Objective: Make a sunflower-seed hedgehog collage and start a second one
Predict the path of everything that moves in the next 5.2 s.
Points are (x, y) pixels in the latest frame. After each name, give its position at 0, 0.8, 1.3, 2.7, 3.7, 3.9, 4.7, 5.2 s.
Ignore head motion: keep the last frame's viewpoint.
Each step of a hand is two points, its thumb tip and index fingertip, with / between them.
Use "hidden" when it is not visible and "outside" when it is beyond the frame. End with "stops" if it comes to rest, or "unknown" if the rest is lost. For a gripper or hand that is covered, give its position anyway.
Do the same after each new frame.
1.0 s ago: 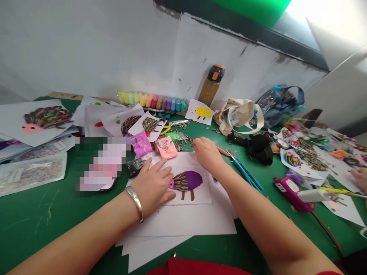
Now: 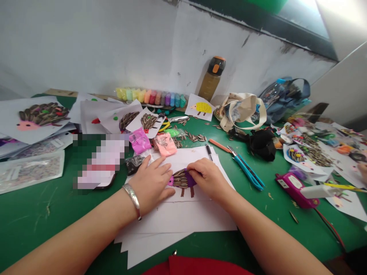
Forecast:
striped sunflower seed: hidden hidden hidden (197, 158) (190, 171) stops
right hand: (191, 170)/(185, 172) (188, 170)/(184, 171) (190, 169)/(189, 174) (201, 159)/(197, 161) (193, 172)/(189, 174) (192, 171)/(189, 174) (191, 173)/(190, 175) (192, 173)/(190, 178)

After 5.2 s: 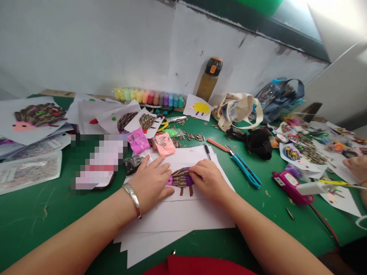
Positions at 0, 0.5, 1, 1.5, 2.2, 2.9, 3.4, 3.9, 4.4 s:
striped sunflower seed: hidden hidden hidden hidden hidden (188, 136) (195, 156) (188, 175) (188, 175)
right hand: (191, 172)/(189, 178) (190, 172)/(190, 179) (190, 173)/(191, 179) (190, 173)/(189, 177) (191, 138)/(189, 141) (192, 140)/(189, 140) (200, 157)/(195, 155) (192, 177)/(188, 179) (193, 176)/(188, 178)

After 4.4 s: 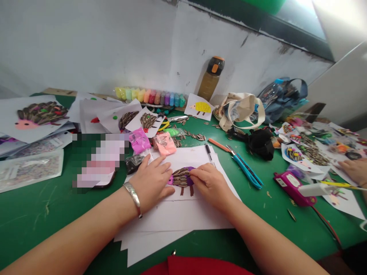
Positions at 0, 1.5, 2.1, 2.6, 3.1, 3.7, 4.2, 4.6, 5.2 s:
striped sunflower seed: hidden hidden hidden hidden hidden hidden hidden (191, 136) (200, 169)
right hand: (194, 175)/(188, 178) (194, 175)/(190, 178) (194, 174)/(191, 179) (193, 174)/(190, 179) (203, 148)/(199, 151) (202, 141)/(199, 142) (199, 143)/(197, 143) (200, 141)/(196, 141) (205, 169)/(200, 168)

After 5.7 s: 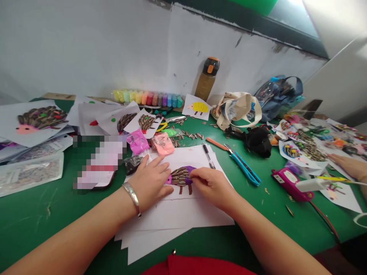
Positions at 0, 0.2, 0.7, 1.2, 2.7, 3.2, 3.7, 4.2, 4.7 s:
striped sunflower seed: (189, 178) (189, 178) (188, 177) (188, 177) (189, 175) (188, 173) (187, 170) (187, 169) hidden
right hand: (195, 179)/(189, 181) (194, 178)/(189, 182) (192, 177)/(189, 180) (192, 177)/(189, 182) (192, 175)/(191, 181) (192, 172)/(189, 176) (191, 170)/(187, 174) (191, 169)/(185, 172) (203, 139)/(197, 142)

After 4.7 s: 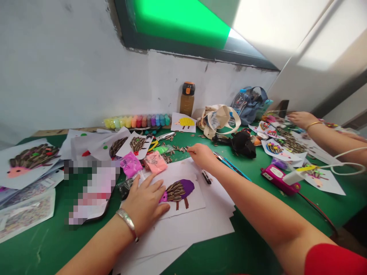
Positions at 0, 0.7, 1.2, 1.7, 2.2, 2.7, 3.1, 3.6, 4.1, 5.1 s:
striped sunflower seed: hidden (186, 149) (182, 194) (183, 194) (182, 196) (185, 194) (184, 195) (184, 194) (184, 192) hidden
right hand: (192, 152)/(187, 155) (190, 152)/(184, 150) (186, 194)/(182, 197) (186, 193)/(186, 197) (184, 195)/(186, 201) (189, 195)/(188, 197) (187, 195)/(186, 199) (187, 196)/(187, 199) (189, 193)/(186, 195) (188, 155)/(185, 159)

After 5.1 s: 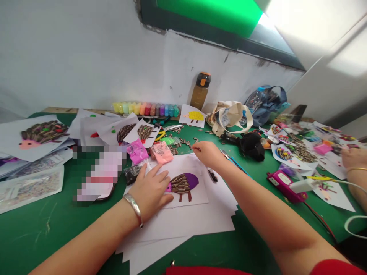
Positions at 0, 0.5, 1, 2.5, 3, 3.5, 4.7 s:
striped sunflower seed: hidden (184, 145) (189, 158) (200, 159) (191, 172) stops
left hand: (170, 193)/(172, 183) (170, 193)/(171, 183) (170, 193)/(171, 183) (173, 180)/(174, 181) (182, 183)/(186, 180) (184, 181)/(188, 179) (186, 181)/(191, 180)
right hand: (196, 149)/(192, 153) (187, 147)/(183, 148) (195, 155)/(187, 154) (202, 161)/(198, 164) (194, 171)/(191, 173) (193, 170)/(191, 173) (196, 172)/(192, 175)

